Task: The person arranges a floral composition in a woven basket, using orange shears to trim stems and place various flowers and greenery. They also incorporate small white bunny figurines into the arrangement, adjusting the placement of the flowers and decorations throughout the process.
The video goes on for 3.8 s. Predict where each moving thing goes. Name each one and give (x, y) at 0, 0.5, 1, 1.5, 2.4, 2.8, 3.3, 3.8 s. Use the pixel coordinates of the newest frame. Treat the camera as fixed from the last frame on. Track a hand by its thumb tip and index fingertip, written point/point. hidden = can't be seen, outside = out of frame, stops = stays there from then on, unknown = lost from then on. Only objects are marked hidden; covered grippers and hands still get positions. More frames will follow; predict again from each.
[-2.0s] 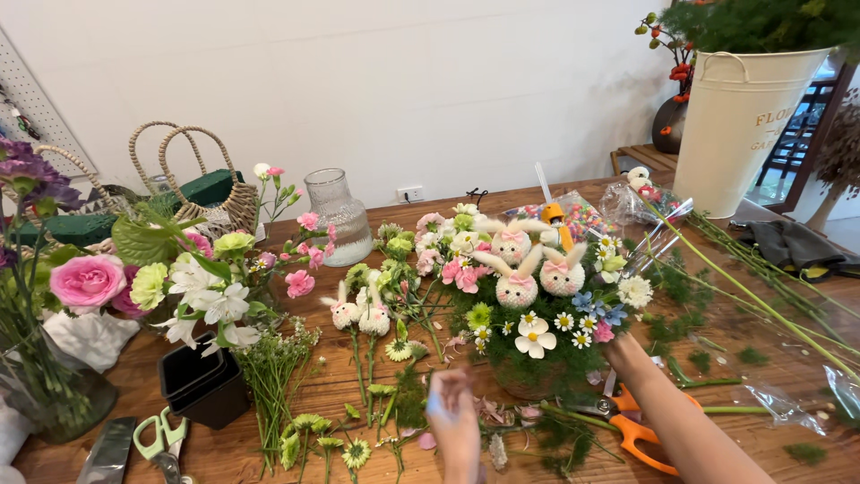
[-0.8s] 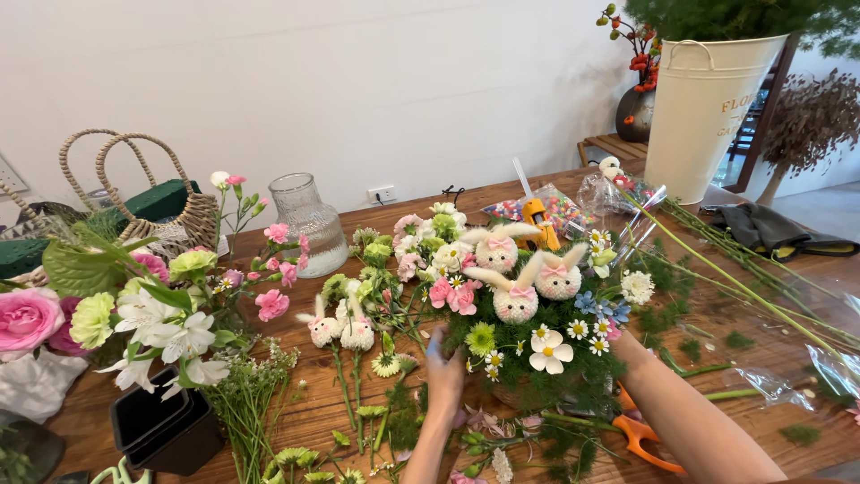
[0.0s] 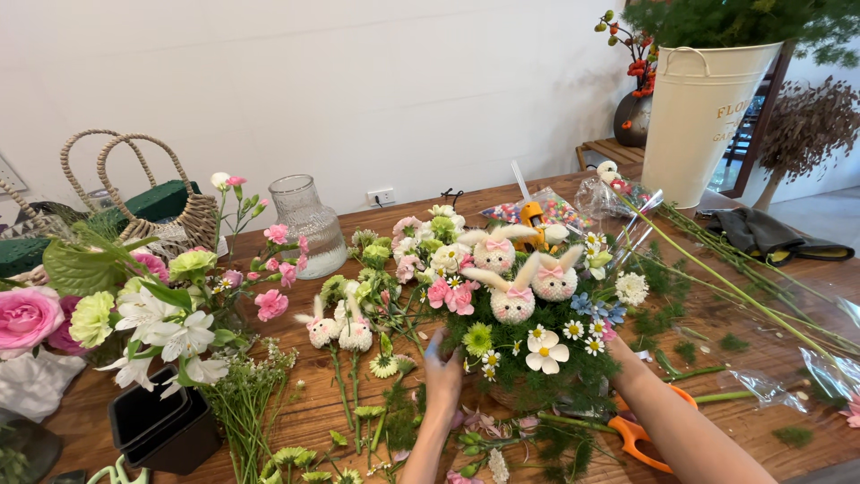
woven basket flower arrangement with bunnies: (529, 320) (530, 320) (530, 319) (525, 321) (476, 320) stops
round white flower: (632, 288) (631, 290) (631, 292) (631, 299) (630, 310) (627, 308) (603, 312) (588, 308)
left hand: (465, 344)/(448, 324) (466, 348)/(447, 324) (517, 410)/(460, 355) (514, 408)/(461, 345) (428, 369)/(420, 364) (429, 366)/(416, 359) (428, 363)/(412, 355) (426, 360)/(408, 351)
right hand: (584, 255)/(525, 296) (588, 257)/(537, 288) (571, 256)/(517, 303) (556, 274)/(522, 285) (576, 351)/(572, 343) (564, 337)/(559, 335) (562, 337)/(558, 338) (557, 339)/(554, 340)

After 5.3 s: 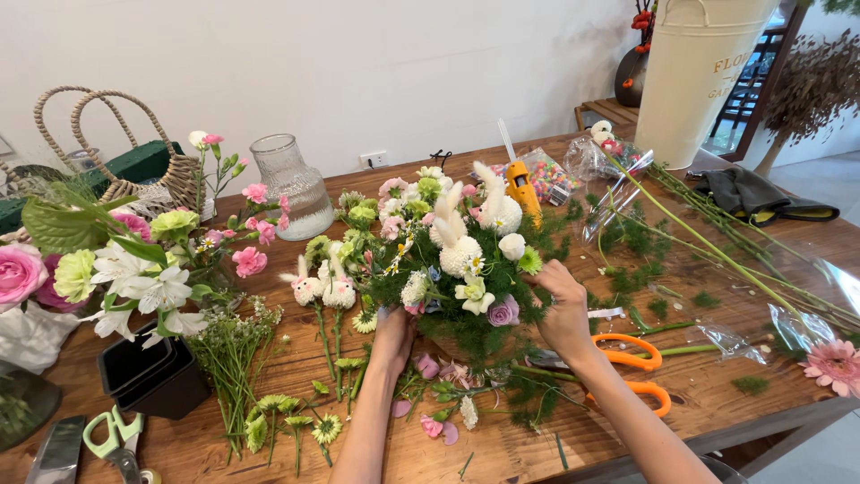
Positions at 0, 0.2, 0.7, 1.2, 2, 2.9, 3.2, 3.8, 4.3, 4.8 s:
woven basket flower arrangement with bunnies: (460, 273) (460, 271) (461, 272) (463, 262) (461, 255) stops
orange shears: (605, 370) (605, 370) (605, 370) (603, 370) (704, 326) (670, 304) (655, 275) (657, 278) (648, 326) (650, 325)
round white flower: (512, 246) (520, 250) (495, 258) stops
green fern sprig: hidden hidden hidden hidden hidden (628, 208) (624, 204) (631, 231) (605, 353) (604, 331)
left hand: (402, 304)/(380, 292) (402, 302)/(379, 288) (401, 344)/(392, 327) (428, 334)/(402, 306) (633, 266)/(648, 253) (607, 237)/(611, 205) (612, 240)/(612, 212) (636, 251)/(639, 241) (600, 344)/(612, 338) (536, 367)/(542, 352)
right hand: (519, 282)/(522, 288) (522, 284)/(522, 288) (600, 350)/(593, 324) (603, 403)/(588, 354) (689, 313)/(714, 293) (651, 286)/(658, 281) (641, 243)/(634, 264) (646, 273)/(649, 269) (647, 342)/(624, 313) (569, 343)/(561, 334)

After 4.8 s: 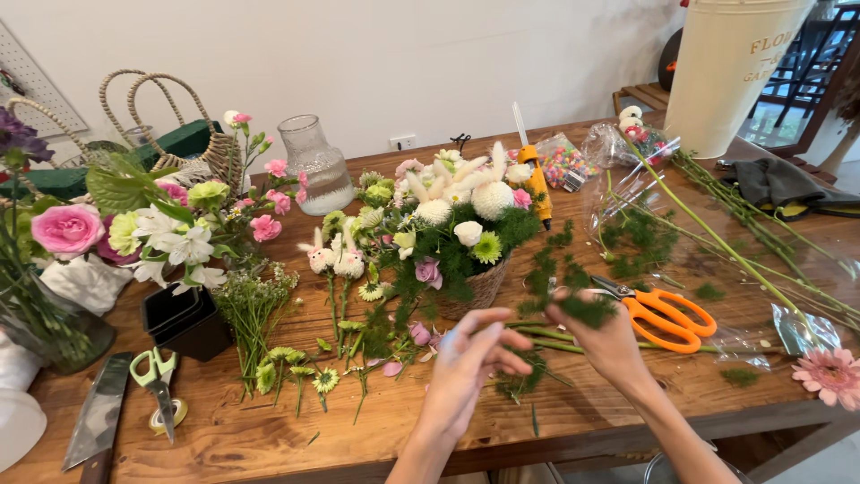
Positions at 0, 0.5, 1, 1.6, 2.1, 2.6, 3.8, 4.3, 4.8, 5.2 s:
green fern sprig: (586, 309) (514, 279) (502, 275) (508, 268) (509, 266) (506, 265) hidden hidden hidden hidden
green fern sprig: (519, 376) (519, 376) (519, 376) (519, 376) (519, 376) (519, 376) (519, 376) (519, 376) (593, 384) (578, 280)
left hand: (508, 334)/(518, 322) (457, 361)/(467, 361) (449, 363)/(459, 363) (442, 362)/(453, 360) (437, 363)/(448, 360) (432, 363)/(441, 360) (534, 325)/(534, 324) (494, 346)/(505, 335) (573, 382)/(587, 368) (471, 381)/(483, 361)
right hand: (551, 318)/(545, 309) (500, 271)/(497, 269) (523, 279)/(495, 264) (519, 277)/(499, 251) (517, 277)/(504, 253) (513, 275)/(500, 251) (547, 379)/(545, 350) (618, 367)/(599, 359) (609, 394)/(620, 397) (559, 288)/(558, 279)

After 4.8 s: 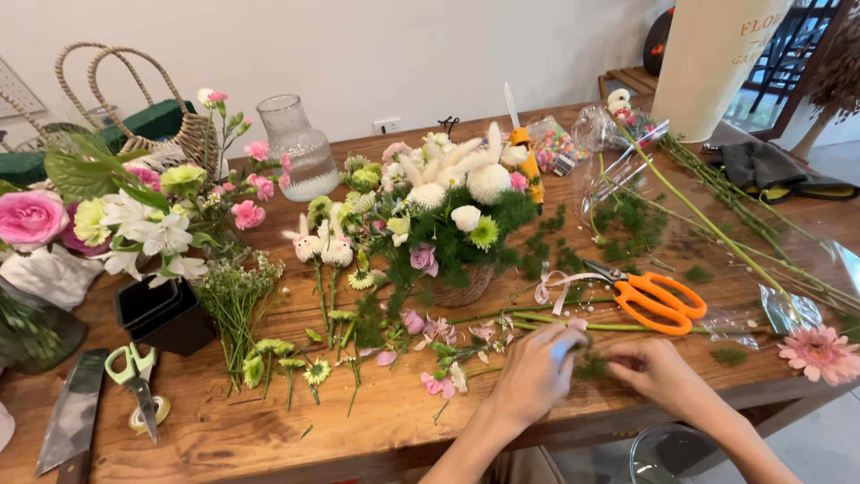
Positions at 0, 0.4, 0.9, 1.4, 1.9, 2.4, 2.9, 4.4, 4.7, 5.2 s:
green fern sprig: (589, 363) (577, 258) (529, 225) (522, 350) (493, 337) (436, 331) (430, 332) hidden hidden hidden
long green fern sprig: hidden hidden hidden hidden (634, 221) (634, 221) (634, 221) (645, 210) (638, 216) (554, 290)
left hand: (571, 361)/(585, 347) (470, 363)/(482, 343) (426, 376)/(441, 368) (539, 363)/(508, 312) (473, 342)/(485, 329) (415, 329)/(428, 318) (405, 332)/(417, 323) (405, 334)/(416, 322) (408, 333)/(415, 317) (550, 341)/(548, 334)
right hand: (604, 372)/(615, 374) (557, 268)/(555, 259) (514, 250)/(506, 252) (542, 356)/(541, 346) (527, 346)/(524, 343) (523, 267)/(531, 235) (550, 250)/(554, 231) (666, 227)/(664, 216) (651, 259)/(642, 238) (552, 347)/(546, 331)

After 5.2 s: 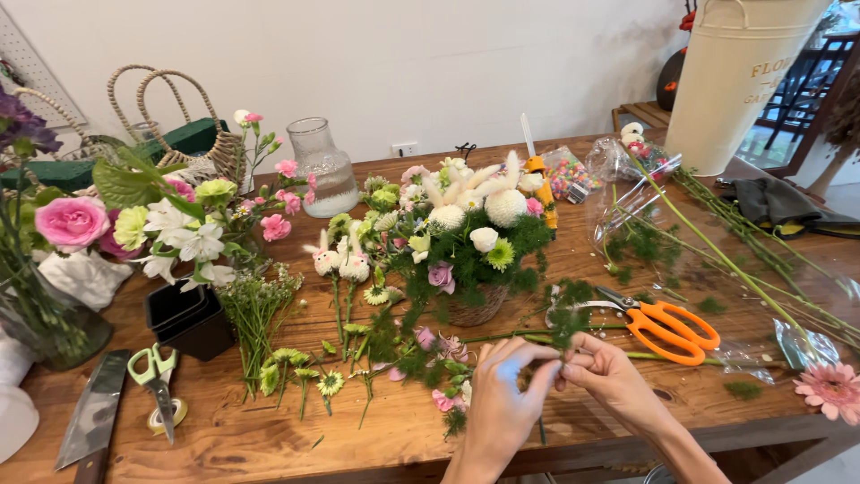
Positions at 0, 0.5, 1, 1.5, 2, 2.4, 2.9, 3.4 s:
long green fern sprig: (567, 317) (520, 302) (503, 279) (500, 272) (501, 272) (501, 270) (487, 275) (487, 275)
left hand: (563, 366)/(561, 360) (505, 348)/(506, 341) (485, 301)/(495, 305) (469, 284)/(480, 294) (474, 276)/(482, 288) (481, 272)/(482, 287) (474, 349)/(474, 340) (502, 339)/(496, 307)
right hand: (564, 374)/(558, 358) (523, 353)/(514, 338) (527, 298)/(512, 287) (519, 295)/(520, 300) (516, 288)/(514, 294) (519, 290)/(508, 283) (500, 327)/(493, 295) (498, 318)/(492, 285)

